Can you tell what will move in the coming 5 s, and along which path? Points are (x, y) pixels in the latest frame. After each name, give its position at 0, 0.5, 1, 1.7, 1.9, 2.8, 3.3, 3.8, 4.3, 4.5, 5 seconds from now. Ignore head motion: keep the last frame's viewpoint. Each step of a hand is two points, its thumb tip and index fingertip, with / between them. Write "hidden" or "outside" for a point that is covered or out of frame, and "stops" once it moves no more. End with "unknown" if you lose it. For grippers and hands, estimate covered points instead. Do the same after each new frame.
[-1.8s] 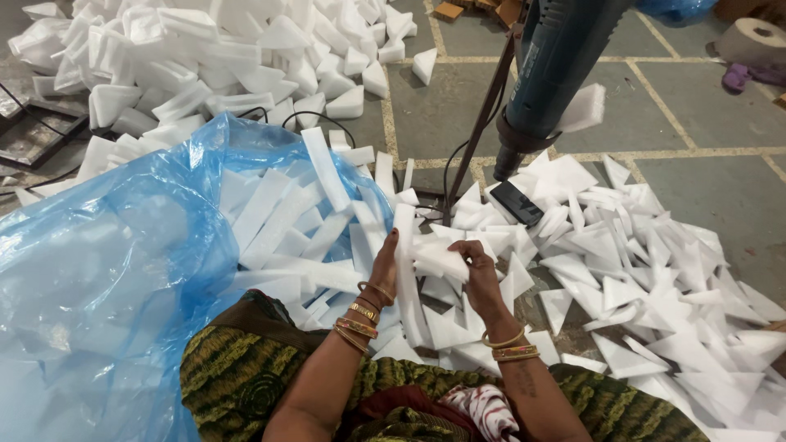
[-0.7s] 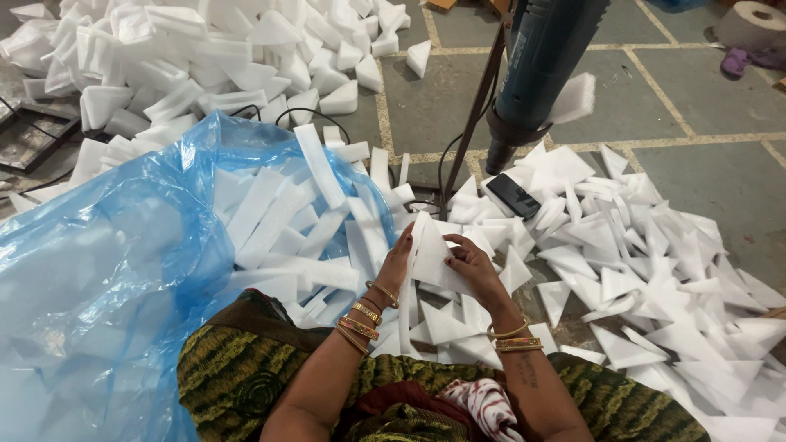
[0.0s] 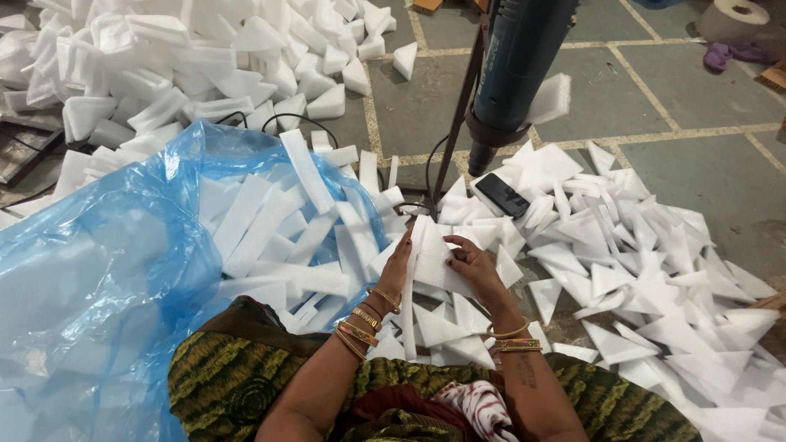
white foam strip: (409, 286) (432, 270) (444, 258) (405, 293) (403, 283) (375, 240) (378, 269) (398, 279) (407, 283) (407, 284) (430, 268)
white foam triangle: (436, 263) (453, 246) (470, 232) (427, 266) (423, 262) (403, 278) (402, 284) (420, 298) (431, 301) (431, 302) (453, 291)
white foam triangle: hidden hidden hidden hidden hidden hidden (443, 315) (453, 243) (431, 252) (431, 253) (452, 241)
left hand: (409, 240)/(415, 228) (423, 222)/(444, 235) (449, 214)/(459, 201) (406, 251)/(408, 230) (400, 252)/(398, 233) (364, 235)/(372, 221) (372, 241)/(372, 228) (401, 250)/(395, 230) (409, 255)/(406, 228) (409, 255)/(408, 229) (427, 238)/(434, 219)
right hand: (446, 262)/(442, 240) (461, 246)/(457, 226) (485, 233)/(481, 209) (437, 264)/(433, 242) (436, 265)/(434, 242) (433, 351)/(429, 309) (434, 330)/(432, 301) (461, 255)/(464, 227) (445, 264)/(443, 238) (444, 264)/(442, 239) (464, 248)/(459, 227)

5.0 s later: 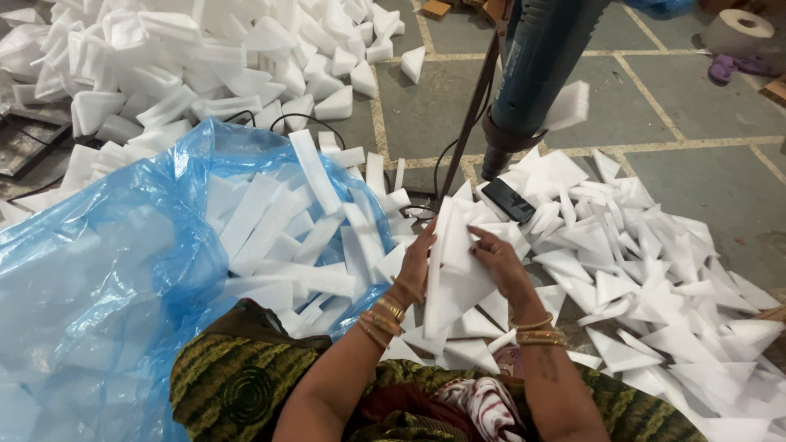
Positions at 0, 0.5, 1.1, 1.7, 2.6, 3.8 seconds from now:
white foam strip: (435, 268) (449, 257) (420, 296) (428, 308) (470, 268) (480, 220)
white foam triangle: (458, 291) (474, 278) (447, 308) (410, 318) (439, 285) (456, 204)
white foam triangle: (458, 241) (479, 226) (444, 260) (445, 247) (453, 243) (480, 174)
left hand: (434, 238)/(440, 219) (452, 222)/(458, 203) (423, 257)/(425, 234) (442, 270)/(461, 263) (439, 273)/(433, 238) (463, 181)/(469, 152)
right hand: (470, 249)/(465, 227) (493, 233)/(489, 211) (457, 263)/(453, 241) (483, 253)/(465, 244) (487, 243)/(477, 236) (498, 162)/(483, 164)

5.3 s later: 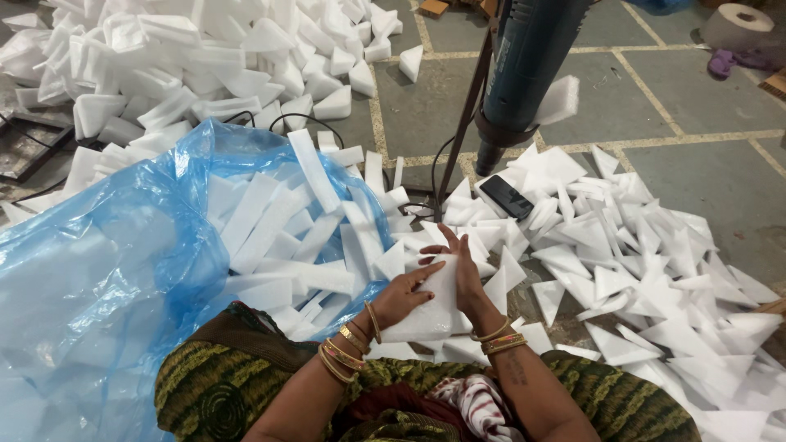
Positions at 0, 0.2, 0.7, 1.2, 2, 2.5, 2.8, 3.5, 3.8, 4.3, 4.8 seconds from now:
white foam strip: (447, 307) (434, 292) (423, 262) (424, 260) (449, 295) (474, 232) (473, 215) (440, 309) (439, 318) (431, 321) (354, 89)
white foam triangle: (425, 307) (412, 290) (410, 259) (401, 264) (427, 293) (448, 224) (449, 202) (426, 288) (426, 297) (419, 298) (353, 84)
white foam triangle: hidden hidden hidden (418, 241) (449, 268) (476, 203) (477, 183) hidden hidden hidden hidden
left hand: (432, 297)/(444, 263) (414, 277)/(418, 238) (405, 262)/(413, 255) (406, 260)/(388, 220) (425, 287)/(429, 245) (452, 215)/(458, 178) (453, 195)/(460, 161) (424, 286)/(431, 248) (423, 293)/(433, 254) (414, 293)/(422, 263) (341, 138)/(309, 95)
right hand: (466, 235)/(438, 224) (466, 235)/(431, 232) (447, 250)/(427, 254) (437, 267)/(435, 241) (452, 253)/(445, 245) (484, 188)/(468, 182) (486, 172)/(473, 165) (453, 245)/(434, 235) (453, 245)/(429, 241) (446, 254)/(428, 253) (446, 303)/(452, 307)

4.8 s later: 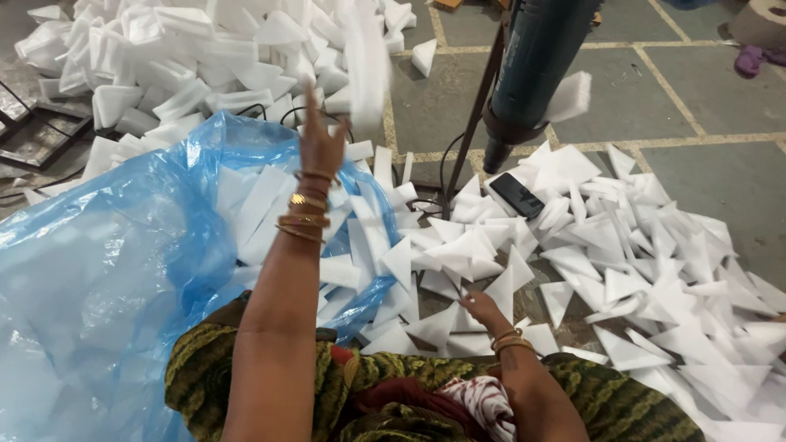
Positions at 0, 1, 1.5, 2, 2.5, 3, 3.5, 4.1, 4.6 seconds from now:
white foam strip: hidden (302, 275) (332, 266) (394, 251) (408, 272) (408, 277) (414, 280) (467, 216) (427, 289)
white foam triangle: hidden (464, 345) (469, 287) (439, 248) (436, 251) (439, 263) (444, 261) (493, 208) (458, 263)
left hand: (352, 127)/(320, 82) (334, 270)/(338, 261) (360, 268)/(363, 260) (390, 215)/(391, 196) (415, 225)/(421, 217) (420, 232)/(426, 219) (423, 239)/(429, 225) (473, 170)/(482, 180) (433, 244)/(440, 229)
right hand: (453, 296)/(459, 300) (477, 363)/(482, 340) (459, 296)/(463, 290) (468, 236)/(466, 234) (458, 237)/(453, 231) (448, 243)/(447, 230) (451, 244)/(455, 238) (501, 175)/(499, 176) (462, 244)/(463, 236)

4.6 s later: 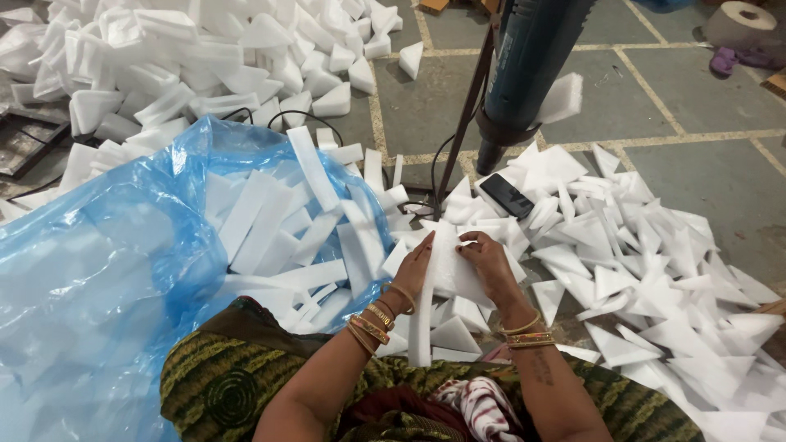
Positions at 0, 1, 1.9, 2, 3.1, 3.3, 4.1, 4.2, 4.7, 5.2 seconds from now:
white foam strip: (424, 295) (386, 251) (391, 254) (392, 255) (404, 264) (403, 263) (413, 274) (419, 273) (458, 235) (423, 287)
white foam triangle: (454, 268) (409, 266) (414, 274) (415, 276) (415, 304) (413, 302) (435, 296) (439, 298) (480, 263) (447, 307)
white foam triangle: hidden hidden (443, 346) (446, 321) (424, 270) (428, 267) (439, 248) (444, 246) (490, 210) (448, 253)
left hand: (430, 249)/(436, 234) (378, 228)/(382, 224) (390, 226)/(392, 222) (393, 226)/(393, 222) (414, 245)/(401, 230) (412, 244)/(404, 231) (419, 244)/(420, 227) (423, 242)/(426, 227) (466, 197)/(479, 187) (422, 254)/(426, 231)
right hand: (458, 249)/(459, 240) (417, 292)/(411, 286) (452, 343)/(449, 332) (453, 329)/(451, 321) (428, 262)/(425, 260) (434, 268)/(437, 257) (454, 255)/(452, 237) (458, 254)/(456, 238) (505, 209)/(500, 189) (462, 254)/(458, 233)

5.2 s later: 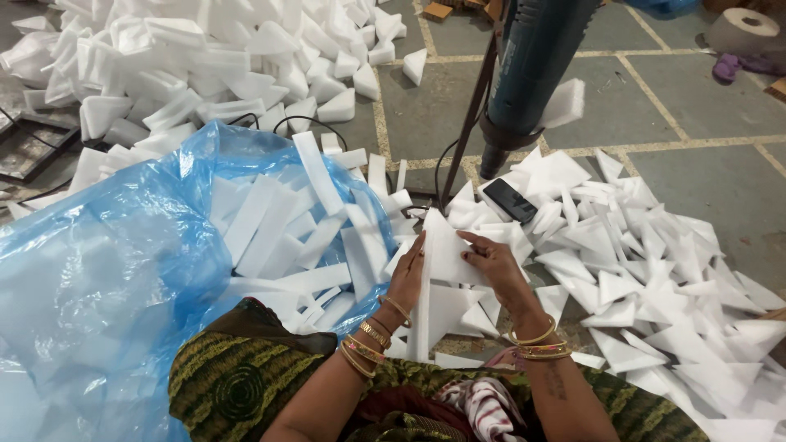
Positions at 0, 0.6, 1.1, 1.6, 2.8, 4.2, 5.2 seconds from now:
white foam strip: (424, 289) (409, 291) (422, 302) (470, 274) (469, 289) (448, 304) (441, 299)
white foam triangle: (448, 308) (441, 310) (398, 314) (436, 283) (444, 281) (428, 293) (420, 282)
white foam triangle: (448, 254) (440, 256) (416, 249) (458, 240) (468, 251) hidden hidden
left hand: (423, 256)/(426, 233) (417, 262)/(422, 240) (449, 269)/(467, 260) (425, 268)/(412, 237) (447, 264)/(447, 231) (429, 276)/(433, 242) (421, 271)/(426, 234)
right hand: (462, 255)/(458, 235) (477, 240)/(462, 233) (473, 254)/(462, 231) (499, 241)/(499, 229) (479, 234)/(460, 238) (451, 245)/(435, 231) (457, 245)/(432, 237)

